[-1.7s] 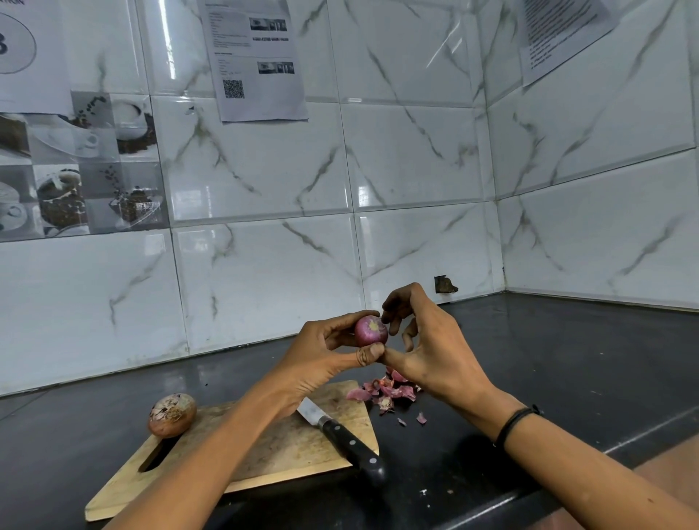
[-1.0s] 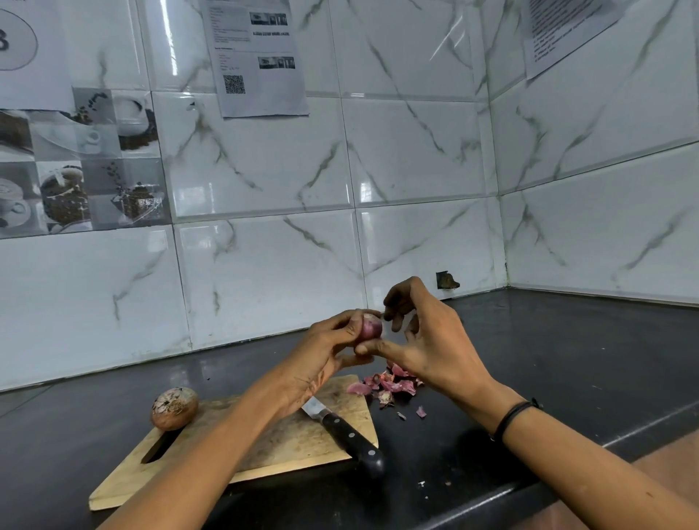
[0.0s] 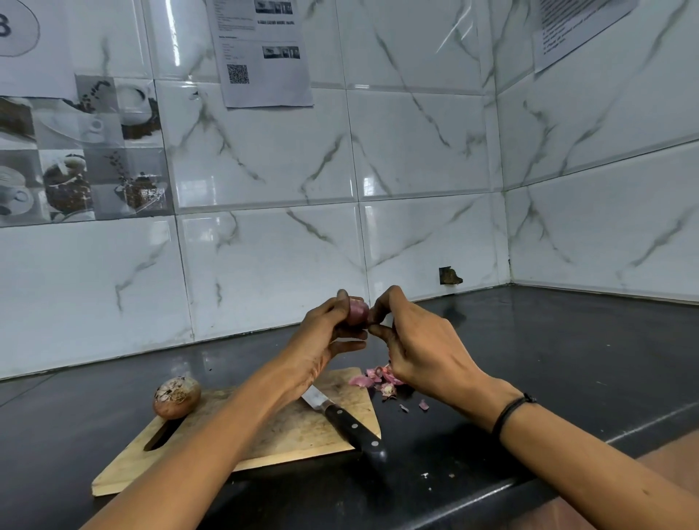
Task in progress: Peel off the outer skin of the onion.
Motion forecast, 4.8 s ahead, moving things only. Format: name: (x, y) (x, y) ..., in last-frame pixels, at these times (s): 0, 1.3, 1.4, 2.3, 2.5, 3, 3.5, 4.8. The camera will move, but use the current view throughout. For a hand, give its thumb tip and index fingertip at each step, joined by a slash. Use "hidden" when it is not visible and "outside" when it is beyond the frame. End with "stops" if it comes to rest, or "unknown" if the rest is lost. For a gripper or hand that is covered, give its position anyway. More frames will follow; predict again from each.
small red onion: (356, 313) (362, 316) (365, 317) (372, 318) (372, 319) (373, 320) (373, 321) (359, 319)
left hand: (348, 293)/(369, 307) (351, 302)/(372, 302) (355, 302)/(376, 300) (365, 307)/(387, 303) (364, 311)/(384, 304) (369, 305)/(386, 306) (362, 312)/(386, 308) (346, 294)/(372, 321)
right hand: (380, 332)/(378, 315) (364, 327)/(385, 312) (363, 333)/(389, 304) (367, 334)/(390, 296) (369, 334)/(383, 299) (373, 335)/(380, 310) (364, 339)/(384, 300) (387, 322)/(389, 316)

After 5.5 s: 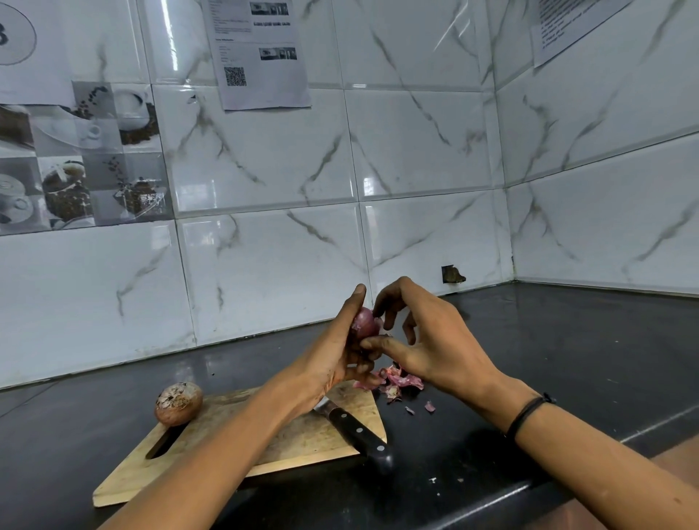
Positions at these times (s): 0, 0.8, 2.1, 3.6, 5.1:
small red onion: (365, 325) (366, 325) (375, 324) (387, 322) (391, 305)
left hand: (363, 287)/(387, 336) (373, 299)/(387, 326) (371, 293)/(396, 321) (386, 320)/(380, 313) (400, 313)/(382, 316)
right hand: (362, 339)/(376, 308) (357, 347)/(386, 318) (364, 340)/(368, 308) (375, 342)/(372, 302) (377, 318)/(413, 292)

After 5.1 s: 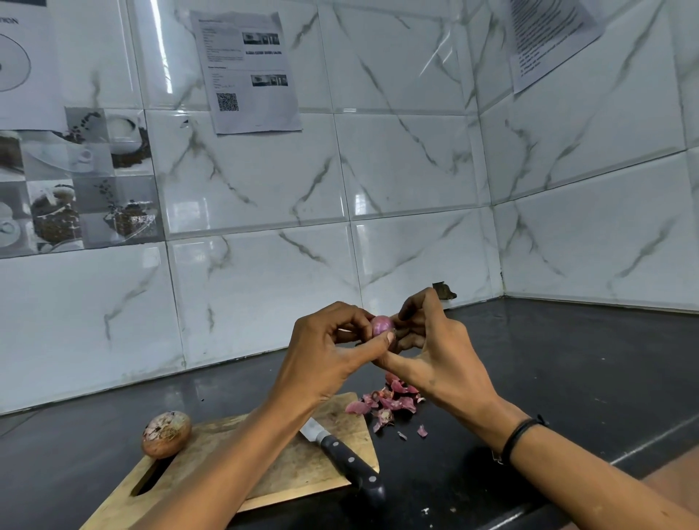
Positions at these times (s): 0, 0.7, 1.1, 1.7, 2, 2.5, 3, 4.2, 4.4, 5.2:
left hand: (391, 336)/(373, 341) (396, 341)/(385, 323) (396, 341)/(382, 340) (392, 344)/(385, 330) (390, 342)/(370, 340) (388, 344)/(377, 346) (399, 342)/(375, 321) (377, 334)/(374, 327) (381, 333)/(379, 325) (367, 327)/(369, 328)
right hand: (368, 342)/(403, 315) (370, 347)/(403, 311) (367, 348)/(402, 314) (366, 350)/(401, 314) (366, 351)/(400, 314) (365, 358)/(396, 322) (370, 348)/(399, 314) (367, 353)/(398, 313) (371, 349)/(403, 311) (369, 341)/(396, 306)

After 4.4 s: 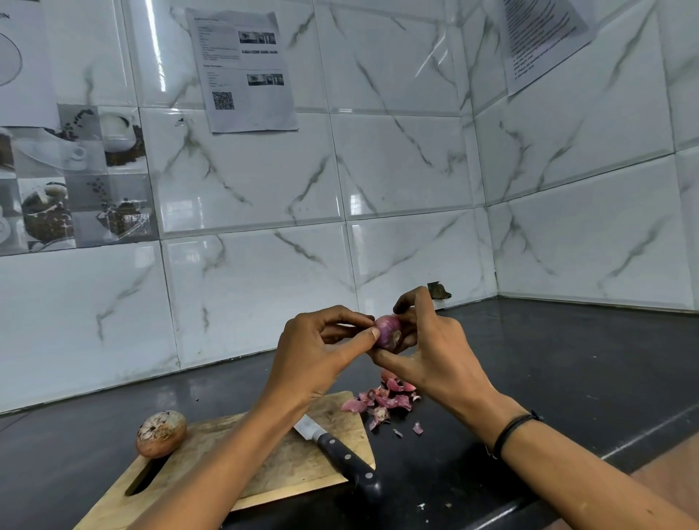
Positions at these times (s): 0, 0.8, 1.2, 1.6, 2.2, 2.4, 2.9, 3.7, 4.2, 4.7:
small red onion: (388, 332) (387, 325) (384, 321) (376, 330) (374, 339) (372, 342) (373, 340) (372, 340) (374, 343) (375, 351)
left hand: (377, 332)/(375, 324) (363, 326)/(365, 326) (372, 329)/(381, 311) (392, 353)/(375, 312) (388, 361)/(373, 323) (389, 365)/(372, 330) (384, 362)/(358, 334) (387, 361)/(366, 324) (381, 364)/(367, 332) (362, 346)/(365, 340)
right hand: (367, 347)/(398, 310) (365, 339)/(392, 305) (375, 324)/(374, 305) (375, 341)/(369, 318) (373, 359)/(372, 325) (371, 360)/(371, 327) (372, 357)/(372, 329) (374, 355)/(374, 327) (375, 357)/(375, 329) (370, 370)/(375, 334)

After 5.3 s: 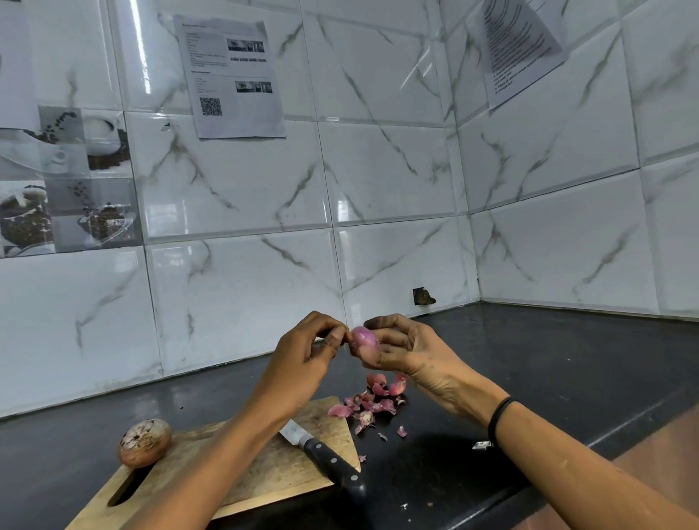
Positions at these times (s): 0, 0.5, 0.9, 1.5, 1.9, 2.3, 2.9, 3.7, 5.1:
small red onion: (364, 341) (365, 340) (366, 339) (369, 343) (367, 341) (364, 348) (369, 345) (361, 353) (355, 357)
left hand: (345, 331)/(351, 334) (357, 345)/(360, 325) (364, 351)/(364, 324) (365, 352)/(363, 326) (358, 338)/(362, 325) (359, 344)/(357, 335) (359, 347)/(362, 331) (373, 365)/(362, 345) (365, 363)/(362, 344)
right hand: (361, 361)/(365, 331) (363, 366)/(364, 332) (365, 350)/(360, 333) (361, 356)/(369, 342) (359, 357)/(358, 328) (355, 373)/(354, 333) (357, 372)/(365, 332) (348, 377)/(361, 343) (348, 376)/(354, 348)

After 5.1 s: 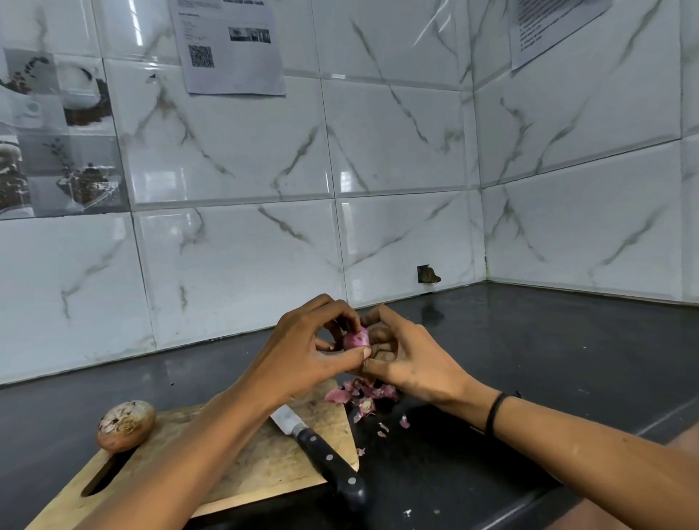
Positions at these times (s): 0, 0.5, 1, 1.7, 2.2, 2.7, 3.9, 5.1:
left hand: (367, 348)/(364, 327) (366, 349)/(353, 330) (368, 351)/(362, 336) (363, 350)/(362, 327) (363, 338)/(364, 322) (350, 323)/(354, 322) (358, 371)/(359, 330) (370, 368)/(357, 340)
right hand: (347, 360)/(355, 330) (346, 363)/(355, 330) (349, 366)/(355, 336) (343, 366)/(358, 329) (345, 361)/(360, 331) (345, 347)/(353, 325) (352, 379)/(348, 345) (359, 371)/(346, 341)

